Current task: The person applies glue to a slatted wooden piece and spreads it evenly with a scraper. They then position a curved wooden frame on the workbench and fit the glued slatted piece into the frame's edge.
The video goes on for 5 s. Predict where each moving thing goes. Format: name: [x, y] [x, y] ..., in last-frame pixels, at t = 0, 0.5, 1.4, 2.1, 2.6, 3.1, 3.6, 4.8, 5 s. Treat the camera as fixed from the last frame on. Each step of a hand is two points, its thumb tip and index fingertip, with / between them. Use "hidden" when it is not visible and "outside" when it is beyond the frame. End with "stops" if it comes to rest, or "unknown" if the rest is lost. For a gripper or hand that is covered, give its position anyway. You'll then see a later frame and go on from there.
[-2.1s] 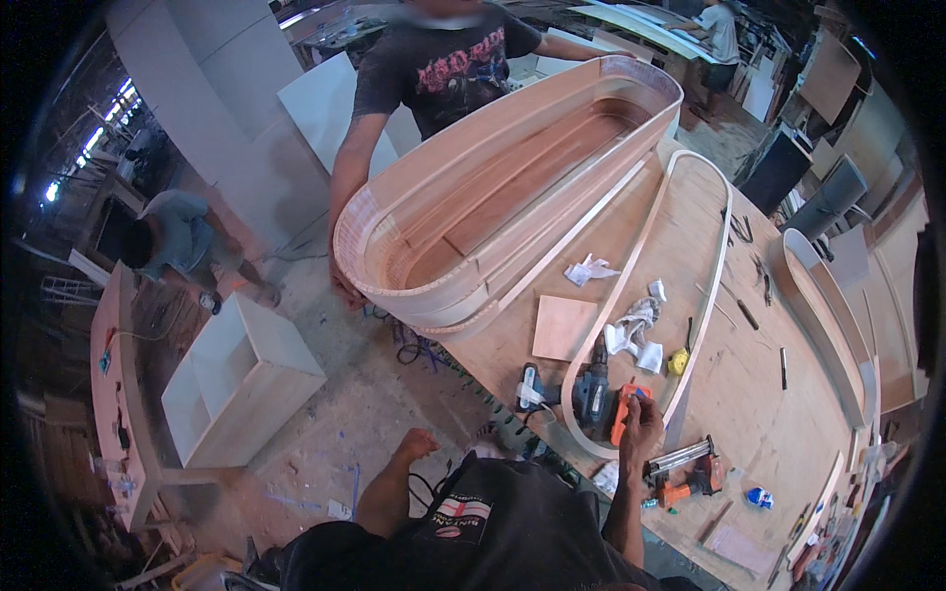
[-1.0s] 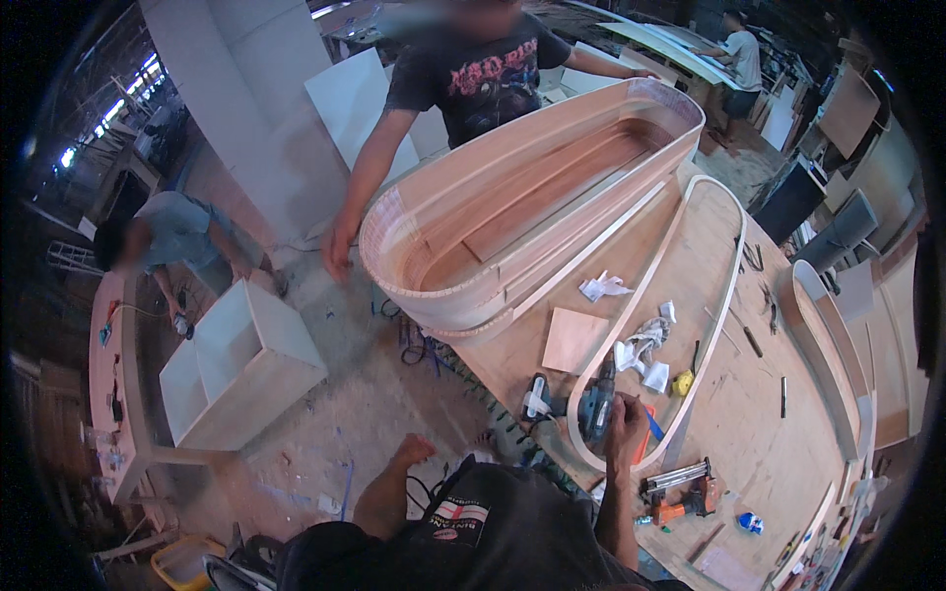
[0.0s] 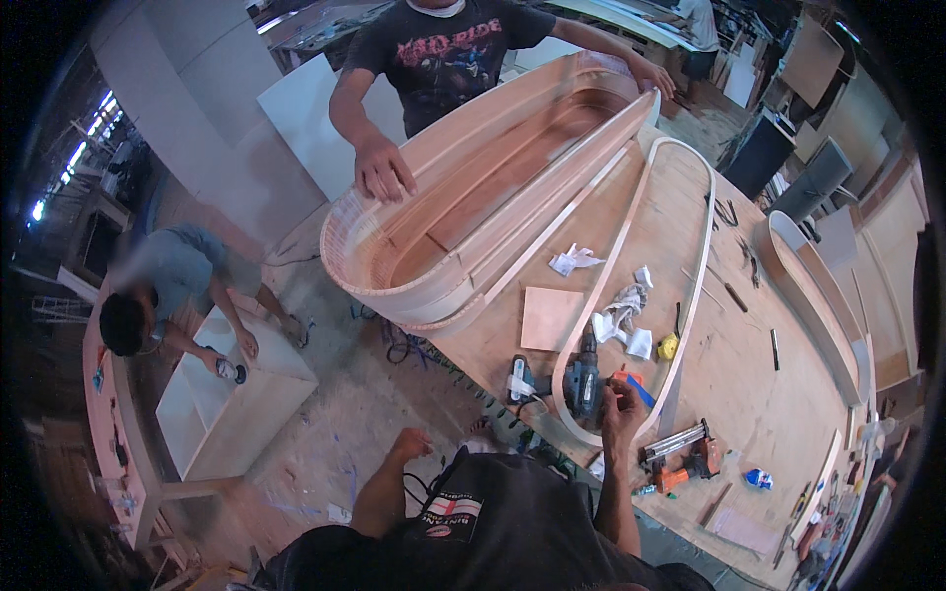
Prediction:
right hand: [612, 389]/[614, 385] [601, 398]/[606, 388] [614, 394]/[611, 388] [617, 392]/[620, 380] [610, 398]/[618, 381] [610, 396]/[617, 376] [605, 399]/[610, 378] [596, 400]/[605, 380] [618, 383]/[615, 365]

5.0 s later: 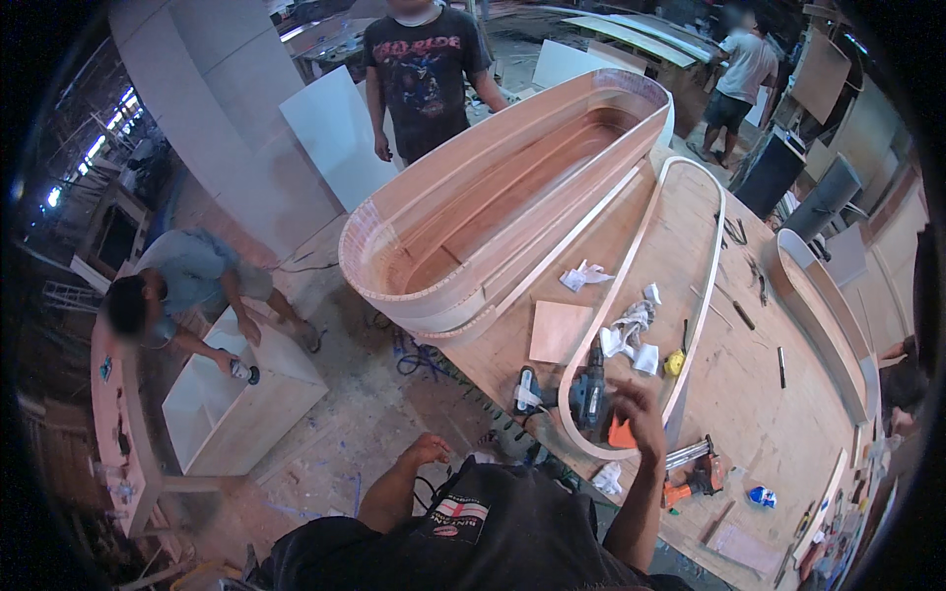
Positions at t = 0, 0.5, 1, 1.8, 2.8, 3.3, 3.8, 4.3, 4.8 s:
left hand: [447, 461]/[450, 453] [448, 461]/[453, 456] [437, 456]/[448, 454] [461, 445]/[459, 444] [458, 444]/[457, 446] [453, 437]/[454, 446] [456, 445]/[454, 447] [453, 444]/[454, 449] [449, 447]/[455, 448]
right hand: [621, 395]/[619, 378] [581, 371]/[577, 357] [527, 455]/[523, 450] [518, 444]/[526, 439] [525, 444]/[523, 441] [525, 437]/[530, 433] [521, 443]/[526, 437] [526, 445]/[522, 439] [523, 444]/[518, 439]

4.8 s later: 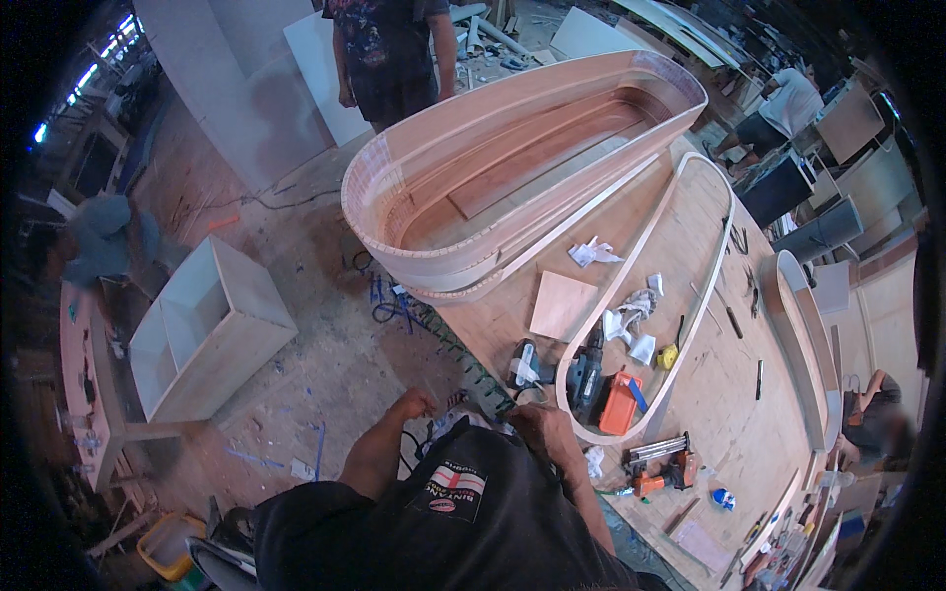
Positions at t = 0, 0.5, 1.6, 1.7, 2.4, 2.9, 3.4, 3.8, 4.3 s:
left hand: [428, 407]/[435, 409] [429, 413]/[433, 411] [428, 415]/[435, 414] [428, 415]/[435, 414] [433, 415]/[433, 407] [430, 404]/[433, 403] [415, 426]/[418, 426] [436, 414]/[440, 410] [491, 490]/[494, 488]
right hand: [520, 422]/[515, 415] [518, 425]/[521, 420] [513, 427]/[527, 422] [513, 426]/[527, 422] [513, 421]/[528, 416] [525, 422]/[523, 414] [504, 446]/[502, 430] [524, 485]/[530, 466] outside/[583, 582]

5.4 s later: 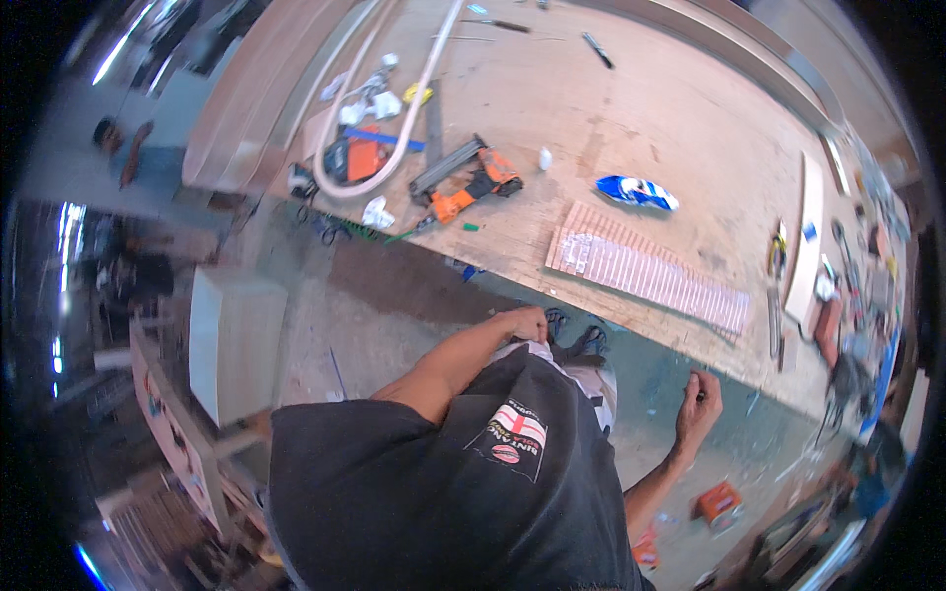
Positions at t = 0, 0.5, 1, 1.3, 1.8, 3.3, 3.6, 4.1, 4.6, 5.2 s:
oval curved wooden frame: [387, 66] [387, 66] [387, 66] [387, 66] [387, 66] [528, 29] [631, 72] [709, 132] [708, 150] [690, 158]
left hand: [534, 339]/[541, 340] [396, 303]/[397, 296] [327, 156]/[320, 148] [343, 157]/[337, 154] [332, 142]/[333, 142] [403, 167]/[416, 180] [490, 203]/[510, 220] [607, 234]/[602, 219] [646, 307]/[654, 301] [616, 292]/[619, 283]
right hand: [695, 379]/[701, 363] [596, 232]/[593, 209] [431, 136]/[445, 132] [431, 131]/[446, 133] [439, 123]/[440, 128] [603, 173]/[600, 173] [699, 215]/[686, 215] [742, 240]/[732, 238] [745, 245]/[735, 241] [702, 329]/[722, 279]

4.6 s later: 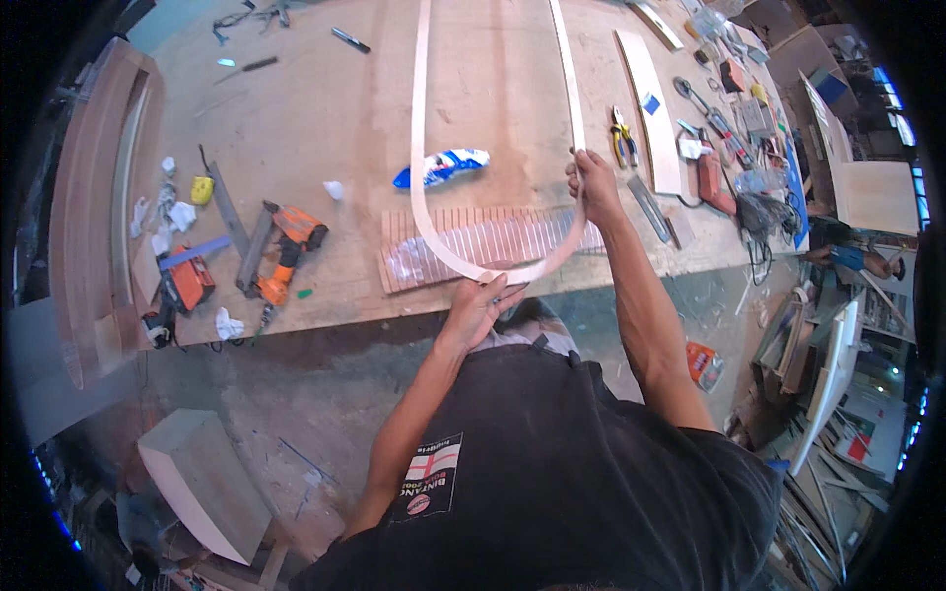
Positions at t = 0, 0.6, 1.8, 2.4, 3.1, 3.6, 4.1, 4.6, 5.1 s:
oval curved wooden frame: [495, 81] [472, 103] [471, 90] [462, 91] [463, 82] [457, 94] [454, 99] [444, 96] [448, 93]
glue-coated slatted wooden piece: [495, 247] [505, 239] [557, 235] [685, 194] [652, 222] [538, 230] [538, 228] [503, 254] [499, 260]
plain slatted wooden piece: [480, 217] [480, 217] [542, 213] [691, 214] stops
left hand: [501, 274]/[508, 261] [461, 283]/[461, 268] [439, 277]/[439, 265] [434, 276]/[436, 266] [458, 278]/[451, 266] [459, 273]/[445, 261] [451, 271]/[440, 262] [491, 274]/[427, 249] [491, 289]/[440, 251]
right hand: [580, 152]/[568, 152] [574, 254]/[570, 197] [567, 259]/[555, 200] [693, 247]/[710, 204] [668, 236]/[641, 185] [551, 234]/[512, 203] [550, 229]/[524, 198] [525, 242]/[517, 239] [528, 248]/[514, 240]

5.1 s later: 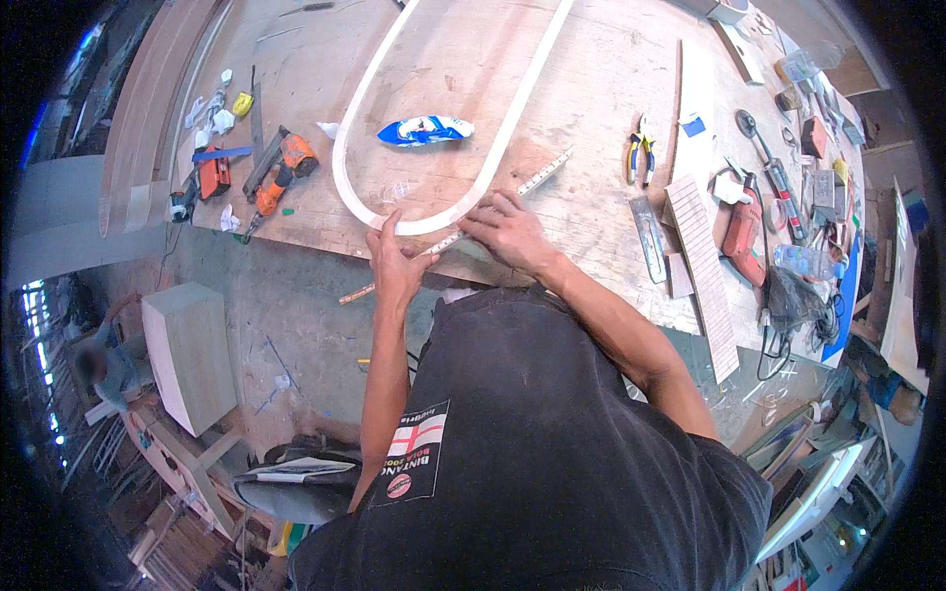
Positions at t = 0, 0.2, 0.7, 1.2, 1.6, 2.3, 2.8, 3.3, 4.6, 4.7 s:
oval curved wooden frame: [451, 62] [448, 63] [463, 56] [459, 54] [459, 53] [460, 49] [451, 60] [454, 59] [474, 58] [474, 58]
glue-coated slatted wooden piece: [455, 236] [464, 231] [468, 227] [468, 227] [468, 225] [466, 226] [460, 237] [438, 259] stops
right hand: [483, 233]/[468, 220] [572, 161]/[575, 145] [562, 144]/[559, 151] [565, 154]/[564, 152] [561, 149]/[564, 153] [556, 131]/[563, 135] [555, 160]/[552, 154] [516, 177]/[519, 166] [499, 186]/[507, 172] [498, 187]/[507, 171]

